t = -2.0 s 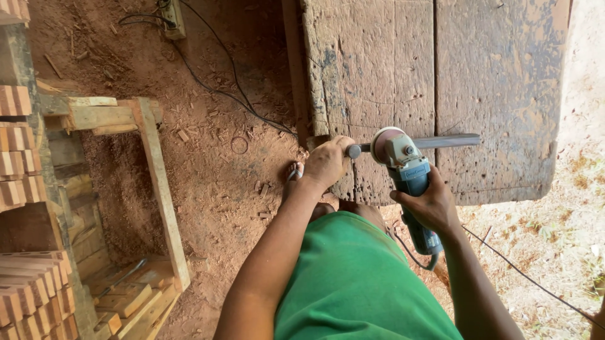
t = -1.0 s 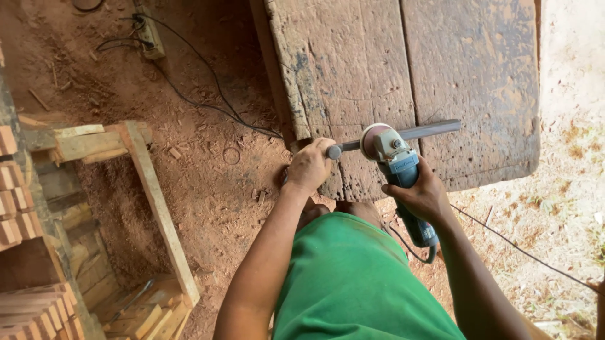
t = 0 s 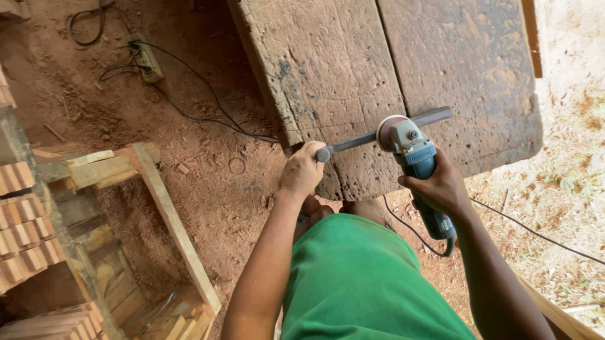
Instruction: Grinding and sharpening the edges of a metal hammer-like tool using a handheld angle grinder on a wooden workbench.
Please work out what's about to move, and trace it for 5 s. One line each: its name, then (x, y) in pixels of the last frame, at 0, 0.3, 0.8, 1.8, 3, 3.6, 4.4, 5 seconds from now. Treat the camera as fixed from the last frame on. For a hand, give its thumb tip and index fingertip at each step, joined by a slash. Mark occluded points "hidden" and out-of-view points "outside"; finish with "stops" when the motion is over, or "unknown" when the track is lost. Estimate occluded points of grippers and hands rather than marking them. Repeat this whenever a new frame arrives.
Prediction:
blue angle grinder: (419, 170) (404, 171) (385, 173) (428, 164) (382, 173) (401, 170) (402, 170) (386, 174)
right hand: (392, 182)/(416, 154) (381, 186)/(403, 150) (361, 190)/(382, 149) (400, 175)/(424, 145) (360, 189)/(379, 148) (378, 184)/(399, 145) (381, 184)/(402, 146) (370, 190)/(386, 150)

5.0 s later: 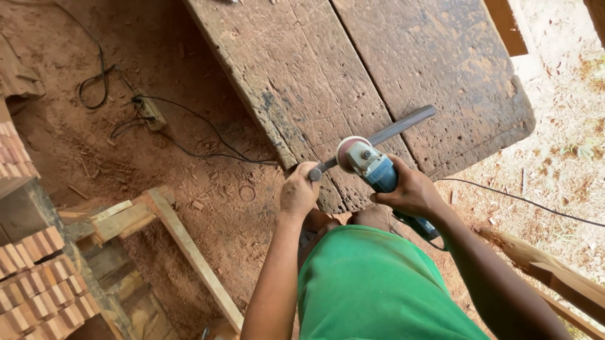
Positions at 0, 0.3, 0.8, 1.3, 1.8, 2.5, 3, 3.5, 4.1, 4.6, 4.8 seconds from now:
blue angle grinder: (383, 181) (404, 174) (472, 164) (471, 180) (422, 171) (414, 160) (387, 170) (377, 171) (376, 174) (414, 164) (444, 158)
dark metal claw hammer: (370, 143) (369, 144) (369, 141) (362, 132) (361, 134) (362, 138) stops
left hand: (315, 178)/(318, 169) (317, 176)/(317, 168) (321, 176)/(310, 164) (311, 160)/(306, 146) (321, 166)/(305, 150) (324, 168)/(308, 149) (326, 167)/(310, 150) (327, 169)/(311, 149) (328, 168)/(311, 150) (328, 169)/(311, 151) (323, 171)/(311, 155)
right hand: (370, 199)/(380, 157) (386, 191)/(400, 150) (453, 170)/(467, 145) (456, 188)/(464, 173) (391, 185)/(414, 162) (388, 175)/(408, 152) (362, 190)/(377, 159) (353, 191)/(369, 164) (354, 194)/(367, 160) (386, 181)/(403, 154) (423, 169)/(440, 146)

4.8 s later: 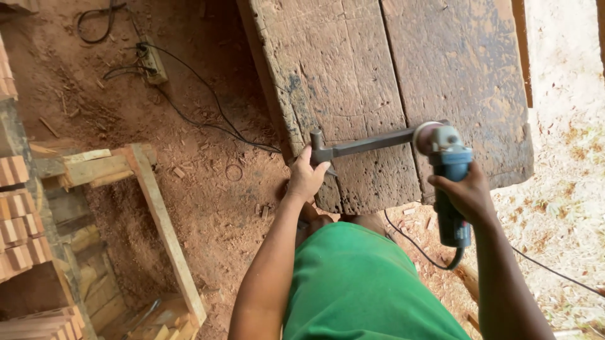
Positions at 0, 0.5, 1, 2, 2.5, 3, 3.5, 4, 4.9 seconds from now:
blue angle grinder: (448, 176) (461, 212) (420, 183) (385, 175) (387, 177) (420, 171) (380, 179) (372, 181) (370, 181)
left hand: (326, 164)/(318, 145) (326, 152)/(323, 141) (329, 167)/(305, 144) (334, 175)/(309, 146) stops
right hand: (426, 182)/(445, 165) (445, 215)/(461, 202) (392, 193)/(416, 174) (363, 191)/(384, 155) (364, 190)/(385, 157) (390, 180)/(415, 165) (359, 192)/(383, 158) (353, 193)/(375, 159) (350, 192)/(374, 160)

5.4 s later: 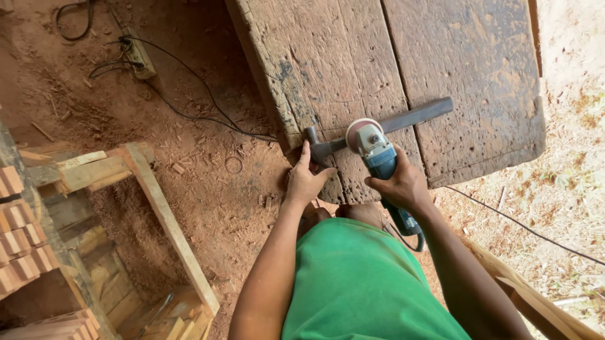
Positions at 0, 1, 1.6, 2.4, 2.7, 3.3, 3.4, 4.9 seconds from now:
blue angle grinder: (382, 171) (443, 156) (379, 173) (435, 162) (477, 176) (439, 182) (434, 179) (390, 187)
dark metal claw hammer: (376, 129) (373, 131) (377, 129) (373, 131) (375, 128) (377, 137) (377, 142) (383, 144)
left hand: (334, 170)/(306, 141) (331, 174)/(303, 144) (332, 171)/(305, 143) (333, 175)/(303, 141) (338, 176)/(324, 139) (342, 186)/(333, 156) (340, 188)/(332, 156) (350, 191)/(333, 151)
right hand: (361, 182)/(384, 147) (412, 164)/(442, 144) (362, 187)/(380, 150) (408, 169)/(434, 147) (455, 178)/(479, 155) (407, 193)/(436, 172) (403, 191)/(431, 168) (371, 205)/(385, 166)

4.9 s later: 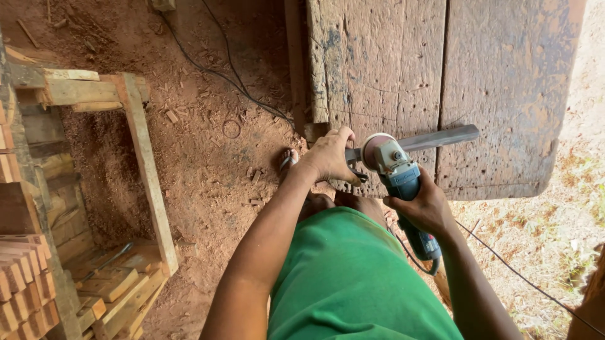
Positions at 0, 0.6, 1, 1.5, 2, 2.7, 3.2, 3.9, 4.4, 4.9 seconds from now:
blue angle grinder: (405, 189) (463, 192) (431, 188) (421, 192) (500, 210) (472, 219) (476, 222) (475, 218) (470, 215) (474, 220)
dark metal claw hammer: (406, 145) (405, 146) (405, 146) (406, 147) (402, 142) (385, 128) (369, 129) (371, 125) (378, 131) (383, 136)
left hand: (361, 184)/(352, 141) (357, 187)/(350, 143) (358, 187)/(350, 142) (357, 186)/(350, 144) (351, 168)/(350, 150) (336, 140)/(324, 123) (322, 141)/(304, 117) (321, 142)/(304, 118) (332, 148)/(322, 133) (337, 163)/(337, 147)
right hand: (383, 203)/(404, 168) (433, 189)/(460, 183) (400, 197)/(424, 176) (396, 199)/(418, 175) (482, 210)/(501, 199) (457, 221)/(473, 211) (461, 222)/(477, 211) (458, 221)/(476, 210) (453, 217)/(470, 207) (458, 220)/(475, 209)

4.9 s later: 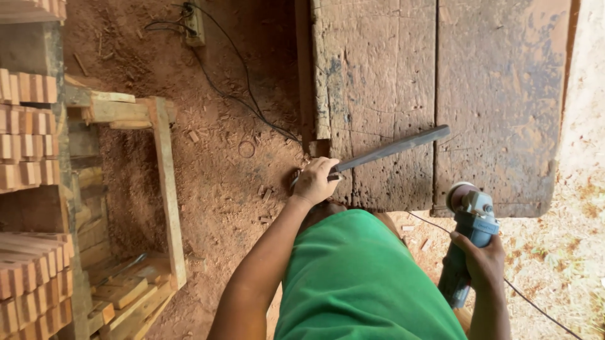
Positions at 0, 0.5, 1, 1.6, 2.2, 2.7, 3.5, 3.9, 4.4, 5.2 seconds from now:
blue angle grinder: (470, 237) (472, 244) (466, 252) (475, 246) (466, 235) (468, 258) (459, 229) (455, 220) (438, 215) (454, 219)
dark metal claw hammer: (381, 153) (384, 150) (393, 151) (341, 117) (387, 141) (383, 150) (377, 154) (380, 164) stops
left hand: (337, 177)/(337, 162) (345, 170)/(343, 161) (354, 162)/(356, 157) (340, 139)/(339, 139) (354, 162)/(349, 160) (373, 150)/(374, 137) (340, 139)/(316, 134) (349, 164)/(317, 138) (349, 166)/(324, 143) (345, 166)/(321, 143)
right hand: (454, 237)/(472, 227) (456, 242)/(473, 235) (451, 247)/(468, 243) (461, 243)/(477, 242) (452, 234)/(467, 227) (453, 250)/(468, 247) (439, 217)/(458, 223) (430, 211)/(456, 209) (414, 211)/(443, 201) (429, 209)/(453, 208)

